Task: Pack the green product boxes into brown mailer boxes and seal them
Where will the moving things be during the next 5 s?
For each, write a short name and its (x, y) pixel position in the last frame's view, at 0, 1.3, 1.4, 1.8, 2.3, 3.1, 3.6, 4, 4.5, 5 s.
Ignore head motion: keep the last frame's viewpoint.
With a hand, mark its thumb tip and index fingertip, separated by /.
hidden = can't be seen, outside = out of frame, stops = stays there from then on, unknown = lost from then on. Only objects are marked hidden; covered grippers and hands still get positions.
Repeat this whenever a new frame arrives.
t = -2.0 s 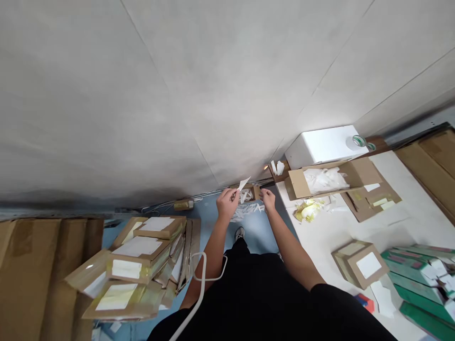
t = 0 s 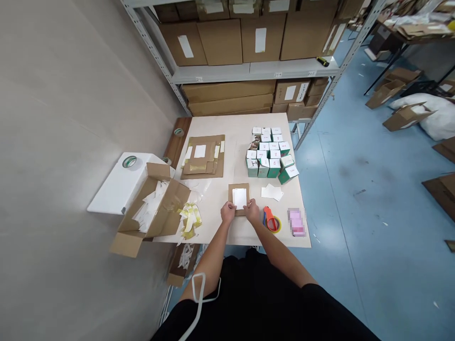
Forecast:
small brown mailer box: (239, 199) (238, 198) (239, 198) (237, 199) (222, 198) (217, 207) (217, 214) (193, 227) outside outside
white shipping label: (240, 198) (236, 196) (236, 196) (233, 197) (217, 197) (209, 207) (211, 209) (182, 229) outside hidden
left hand: (235, 206)/(234, 208) (238, 206)/(238, 206) (239, 206)/(238, 205) (237, 208)/(241, 199) (225, 199)/(221, 191) (218, 220)/(213, 206) (217, 228)/(213, 214) (202, 246)/(196, 234) outside outside
right hand: (245, 207)/(247, 204) (249, 206)/(252, 204) (250, 206)/(254, 206) (247, 206)/(250, 206) (226, 214)/(225, 206) (230, 222)/(228, 207) (230, 222)/(224, 215) (214, 229)/(208, 223) (168, 333)/(162, 324) outside

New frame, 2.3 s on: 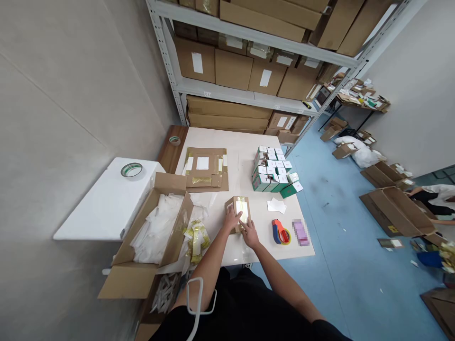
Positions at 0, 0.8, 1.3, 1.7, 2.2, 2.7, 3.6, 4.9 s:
small brown mailer box: (238, 212) (236, 222) (242, 228) (235, 242) outside hidden hidden hidden
white shipping label: (242, 210) (238, 220) (245, 221) (242, 241) outside hidden hidden hidden
left hand: (241, 214)/(233, 205) (236, 237)/(229, 222) (241, 244)/(235, 230) (240, 264)/(233, 251) outside outside unknown
right hand: (242, 230)/(240, 221) (247, 237)/(244, 222) (251, 237)/(243, 230) (249, 243)/(240, 238) outside outside unknown

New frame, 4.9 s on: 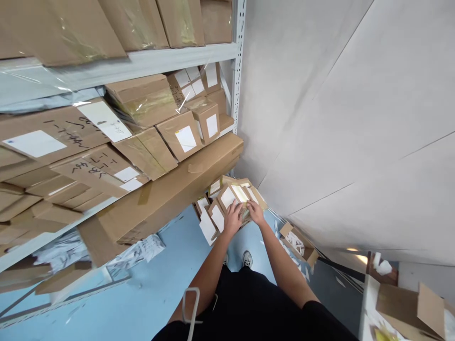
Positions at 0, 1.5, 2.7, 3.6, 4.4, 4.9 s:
small brown mailer box: (240, 197) (254, 211) hidden hidden hidden hidden
white shipping label: (240, 193) (258, 203) hidden hidden hidden hidden
left hand: (242, 214)/(243, 203) (322, 265)/(332, 256) outside outside unknown
right hand: (246, 203)/(244, 202) (344, 286)/(349, 275) outside outside outside outside

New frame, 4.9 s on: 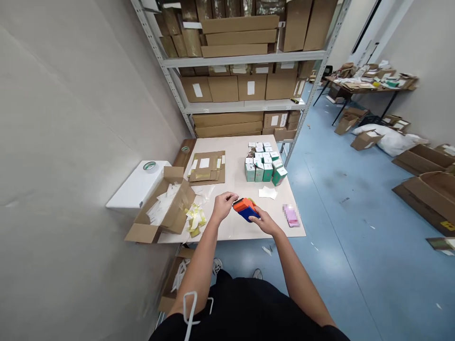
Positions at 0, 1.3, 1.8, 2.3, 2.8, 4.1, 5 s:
orange and blue tape dispenser: (246, 209) (185, 189) (147, 191) (130, 199) (131, 194) stops
left hand: (237, 195)/(238, 198) (161, 191)/(150, 177) (98, 210)/(100, 202) unknown
right hand: (249, 216)/(247, 212) (183, 195)/(189, 194) (146, 198)/(151, 196) (124, 204)/(128, 199) (161, 184)/(161, 177) (282, 174)/(287, 170) (283, 181)/(284, 180)

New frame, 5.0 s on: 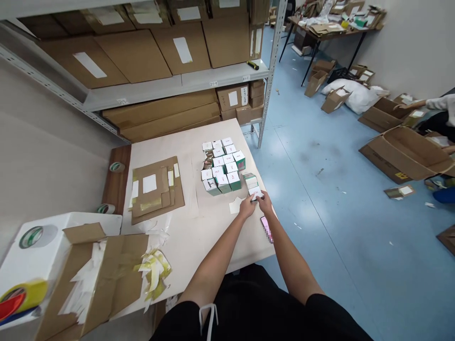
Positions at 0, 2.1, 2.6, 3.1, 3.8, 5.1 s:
green and white product box: (255, 193) (196, 242) stops
left hand: (253, 203)/(256, 193) (184, 257)/(184, 239) (180, 238)/(183, 235) (185, 244)/(189, 238) (189, 255)/(188, 237) unknown
right hand: (257, 197)/(259, 191) (189, 262)/(196, 239) (192, 265)/(198, 242) (195, 262)/(195, 243) (193, 247)/(195, 249) (183, 255)/(187, 245)

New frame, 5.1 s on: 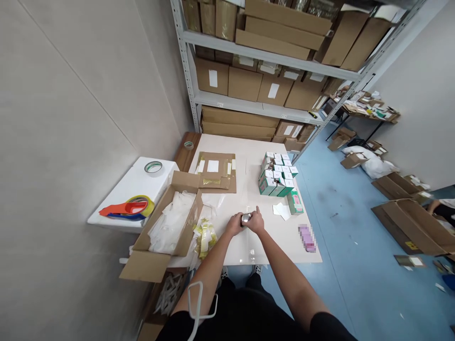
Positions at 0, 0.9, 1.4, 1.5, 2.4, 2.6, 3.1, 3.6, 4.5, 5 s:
green and white product box: (245, 221) (241, 217) (238, 215) stops
cream tumbler with metal lid: (245, 219) (247, 197) (242, 198) (242, 197) (256, 192) (263, 191) (268, 193) (260, 190) (239, 207) (239, 212)
right hand: (244, 223)/(248, 216) (251, 184)/(254, 181) (249, 187)/(249, 178) (248, 197)/(249, 181) (258, 208)/(265, 181) (263, 207)/(272, 180) (268, 207)/(278, 182) (261, 205)/(269, 180) (245, 217)/(242, 208) (247, 217)/(243, 209)

